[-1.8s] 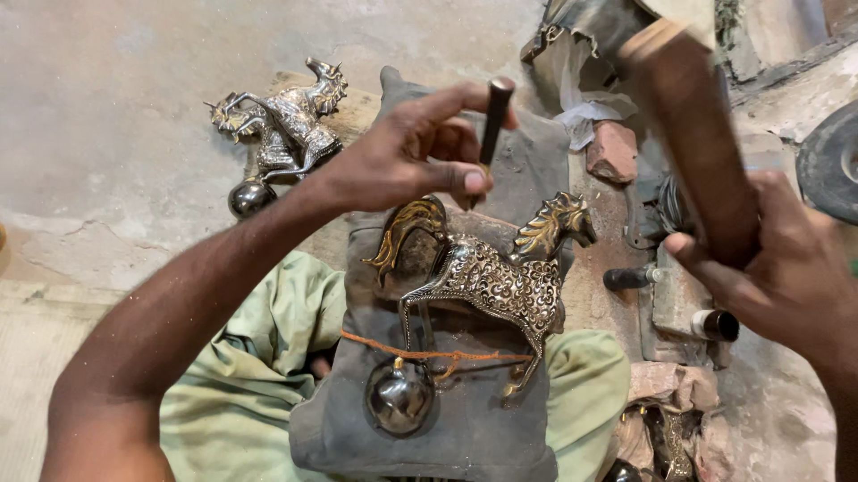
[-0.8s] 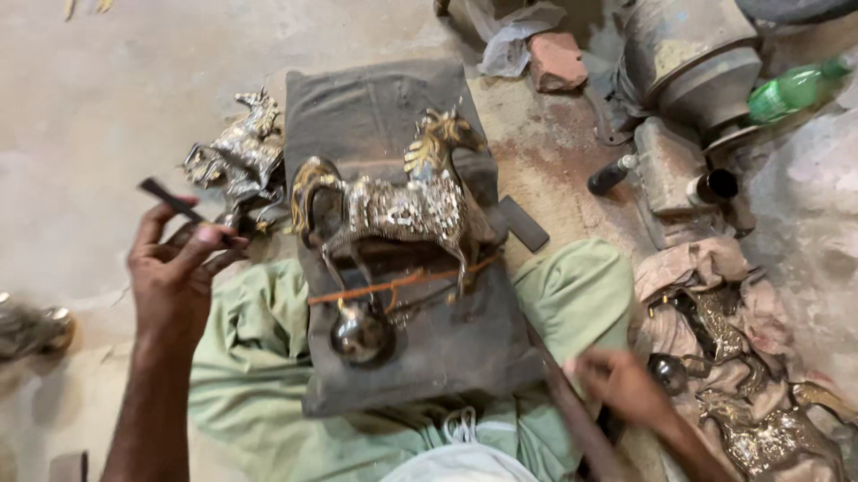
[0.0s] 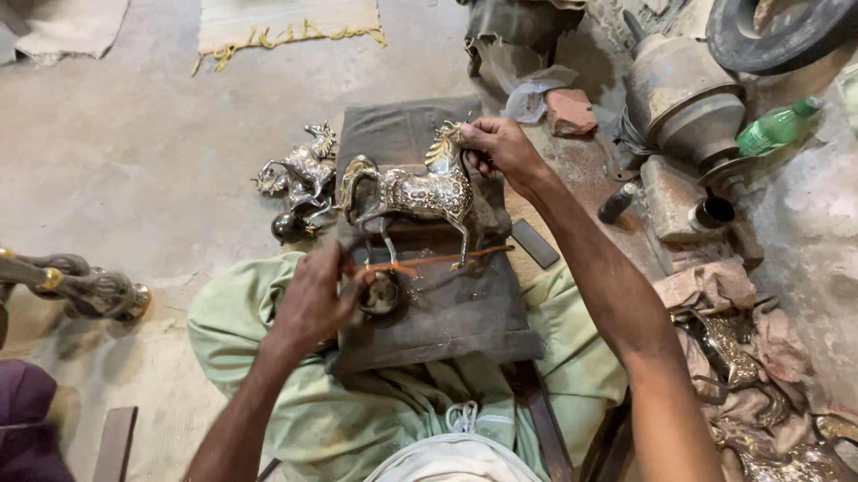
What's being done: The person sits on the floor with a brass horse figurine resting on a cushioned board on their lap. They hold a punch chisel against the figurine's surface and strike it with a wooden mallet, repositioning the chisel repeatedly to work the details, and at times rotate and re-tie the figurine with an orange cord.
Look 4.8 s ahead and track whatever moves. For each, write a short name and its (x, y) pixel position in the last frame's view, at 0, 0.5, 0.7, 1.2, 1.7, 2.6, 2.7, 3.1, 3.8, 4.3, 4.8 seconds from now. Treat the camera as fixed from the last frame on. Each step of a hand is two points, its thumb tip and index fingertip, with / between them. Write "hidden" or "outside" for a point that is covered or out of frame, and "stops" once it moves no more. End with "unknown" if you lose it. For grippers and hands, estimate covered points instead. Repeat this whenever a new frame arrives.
ornate brass horse figurine on a ball: (418, 195) (394, 193) (374, 204) (412, 185) (395, 172) (439, 188) (445, 185) stops
dark punch chisel: hidden hidden hidden hidden hidden (358, 241) (338, 238) (362, 109) (429, 110) stops
wooden mallet stick: (543, 426) (543, 426) (543, 426) (543, 426) (543, 426) (543, 426) (543, 426) (578, 321) (640, 132) (596, 52) (670, 61)
orange cord: (409, 264) (426, 332) (416, 321) (407, 305) (406, 258) (394, 271) stops
left hand: (367, 276)/(345, 269) (411, 369)/(408, 352) (399, 368)/(397, 345) (383, 349)/(383, 317) (391, 281)/(371, 259) (380, 277)/(365, 261) (366, 266)/(347, 255) (361, 125)/(374, 117) (415, 127)/(448, 108) (420, 124)/(457, 106) (418, 129)/(456, 109)
right hand: (463, 127)/(462, 147) (424, 98)/(428, 64) (380, 106)/(367, 82) (398, 80)/(404, 77) (351, 84)/(378, 90) (432, 113)/(444, 92) (470, 134)/(479, 106) (547, 387)/(560, 366) (685, 228)/(711, 201) (669, 157)/(689, 121) (749, 163)/(761, 168)

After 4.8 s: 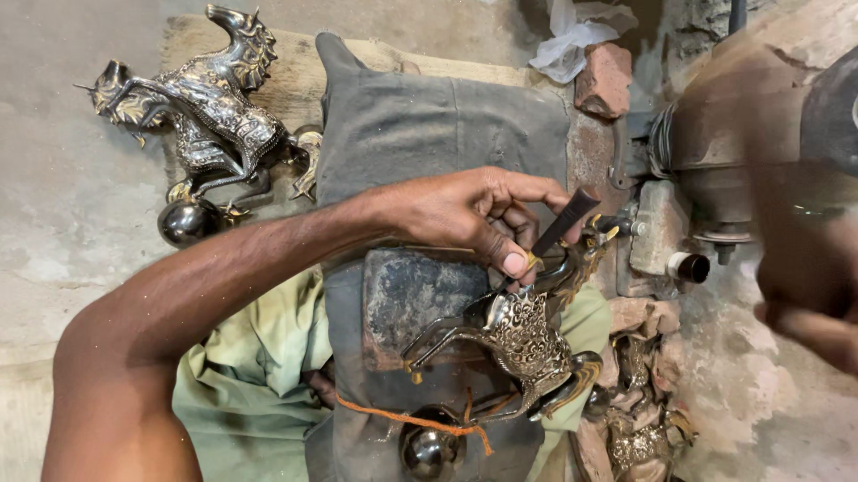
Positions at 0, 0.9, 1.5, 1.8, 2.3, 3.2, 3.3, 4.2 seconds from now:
dark punch chisel: (547, 240) (543, 235) (538, 239) (538, 246) (535, 246) (539, 254) (543, 258) (547, 265)
wooden mallet stick: (784, 181) (828, 146) (726, 184) (831, 146) (799, 162) (819, 170) (678, 238) (688, 260)
left hand: (524, 277)/(579, 239) (525, 276)/(575, 219) (519, 280)/(556, 228) (521, 287)/(563, 235) (519, 290)/(563, 232) (522, 300)/(572, 241) (522, 304)/(573, 244) (523, 311)/(576, 259)
right hand: (767, 302)/(763, 293) (766, 291)/(770, 253) (765, 284)/(753, 244) (766, 271)/(790, 214) (746, 276)/(771, 223) (729, 291)/(756, 238) (733, 301)/(748, 253) (711, 324)/(724, 270)

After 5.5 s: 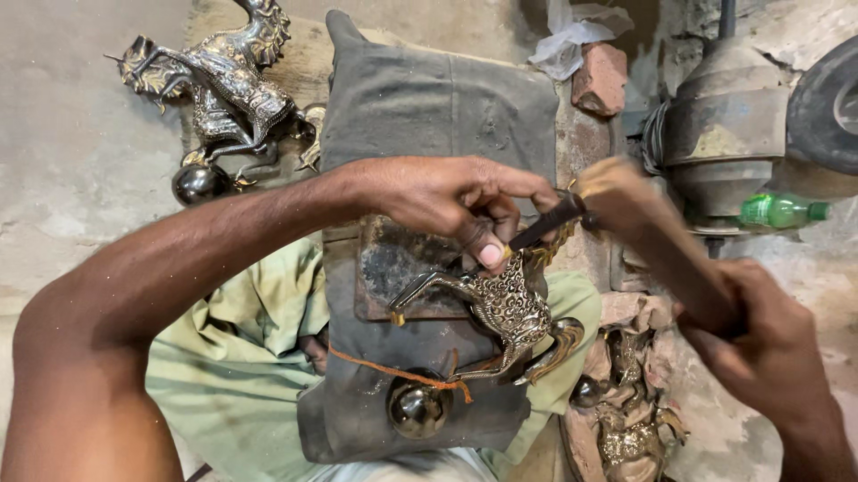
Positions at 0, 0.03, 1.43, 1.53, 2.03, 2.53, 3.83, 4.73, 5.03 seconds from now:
dark punch chisel: (532, 233) (532, 235) (532, 282) (526, 283) (527, 283) (525, 300) (520, 303) (512, 313) (507, 314)
wooden mallet stick: (664, 250) (695, 243) (711, 346) (621, 340) (625, 345) (640, 412) (620, 424) (595, 426) (554, 396)
left hand: (502, 274)/(562, 224) (502, 275)/(563, 227) (485, 301)/(563, 285) (485, 302)/(558, 291) (490, 303)/(568, 287) (484, 309)/(545, 305) (477, 311)/(537, 306) (475, 306)/(539, 320) (473, 305)/(509, 317)
right hand: (680, 320)/(704, 287) (683, 319)/(707, 285) (613, 384)/(659, 363) (596, 388)/(637, 374) (585, 405)/(634, 386) (543, 442)/(586, 415) (529, 456)/(565, 433) (508, 449)/(535, 428) (499, 445)/(533, 419)

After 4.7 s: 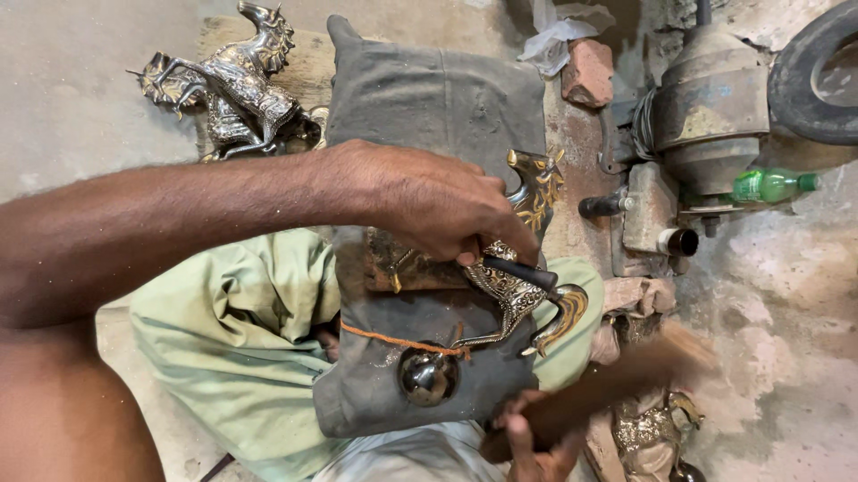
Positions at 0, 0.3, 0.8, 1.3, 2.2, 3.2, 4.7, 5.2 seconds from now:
dark punch chisel: (509, 268) (506, 271) (519, 231) (529, 215) (525, 210) (524, 197) (516, 180) (513, 177)
wooden mallet stick: (601, 392) (560, 369) (584, 344) (652, 271) (640, 223) (644, 190) (661, 153) (707, 105)
left hand: (475, 263)/(535, 274) (474, 264)/(508, 275) (489, 236)/(554, 232) (496, 243)/(550, 197) (497, 242)/(547, 189) (498, 233)/(533, 181) (496, 215)/(530, 168) (497, 209)/(535, 163)
right hand: (518, 418)/(543, 399) (509, 418)/(542, 394) (535, 396)/(567, 377) (621, 328)/(657, 291) (673, 273)/(696, 229) (679, 241)/(691, 197) (681, 218)/(695, 167) (671, 206)/(683, 153)

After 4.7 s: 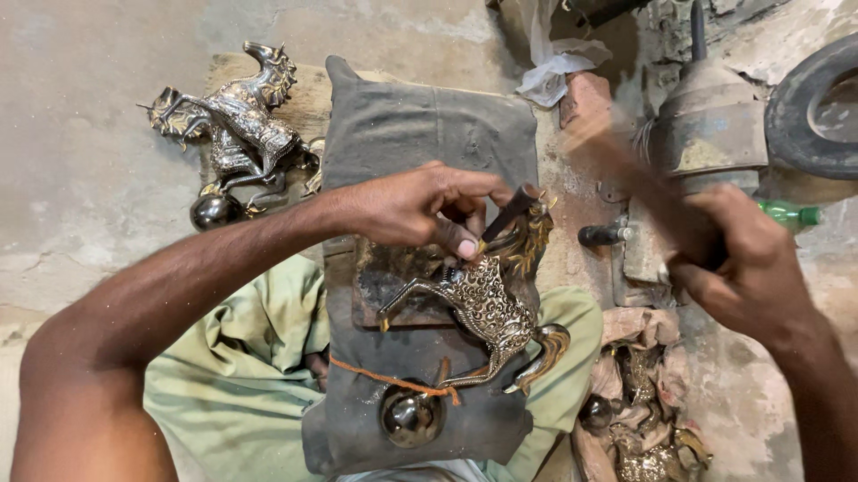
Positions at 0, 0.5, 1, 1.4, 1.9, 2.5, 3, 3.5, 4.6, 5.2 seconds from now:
dark punch chisel: (500, 222) (497, 219) (498, 212) (497, 208) (498, 208) (503, 202) (506, 202) (511, 203) (472, 157) (562, 260)
wooden mallet stick: (650, 194) (694, 150) (654, 176) (671, 130) (609, 183) (685, 136) (689, 123) (643, 180) (639, 247) (585, 348)
left hand: (479, 257)/(515, 210) (480, 251)/(520, 204) (479, 247)/(518, 206) (480, 243)/(522, 202) (480, 242)/(520, 201) (486, 233)/(521, 197) (491, 231)/(528, 195) (493, 234)/(530, 195) (471, 198)/(480, 147) (535, 280)/(567, 244)
right hand: (672, 260)/(684, 210) (661, 248)/(671, 196) (668, 237)/(674, 191) (658, 231)/(665, 189) (658, 237)/(664, 205) (656, 233)/(664, 188) (663, 226)/(680, 177) (664, 241)/(676, 199) (620, 312)/(647, 276) (556, 382)/(571, 362)

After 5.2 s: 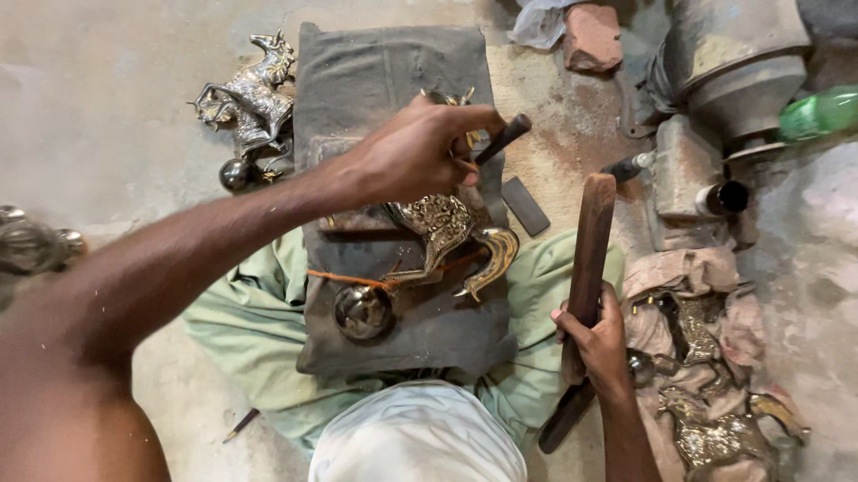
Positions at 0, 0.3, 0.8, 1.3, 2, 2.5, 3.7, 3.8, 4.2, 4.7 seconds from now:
dark punch chisel: (495, 146) (499, 158) (498, 163) (497, 165) (496, 171) (496, 173) (494, 170) (495, 169) (493, 162) (491, 158)
wooden mallet stick: (587, 274) (572, 265) (598, 211) (570, 223) (571, 226) (604, 229) (583, 236) (576, 244) (583, 230) (579, 215)
left hand: (469, 169)/(498, 129) (466, 173)/(508, 139) (468, 182)/(509, 149) (471, 186)/(509, 152) (464, 180)/(497, 161) (465, 184)/(498, 166) (463, 181)/(502, 158) (461, 181)/(503, 157) (461, 173)/(501, 154) (460, 164)/(504, 144)
right hand: (555, 312)/(575, 292) (546, 303)/(564, 276) (565, 267)/(586, 239) (555, 276)/(570, 248) (549, 280)/(573, 250) (558, 275)/(586, 248) (548, 280)/(578, 257) (542, 284)/(569, 258) (545, 279)/(577, 253) (551, 272)/(580, 242)

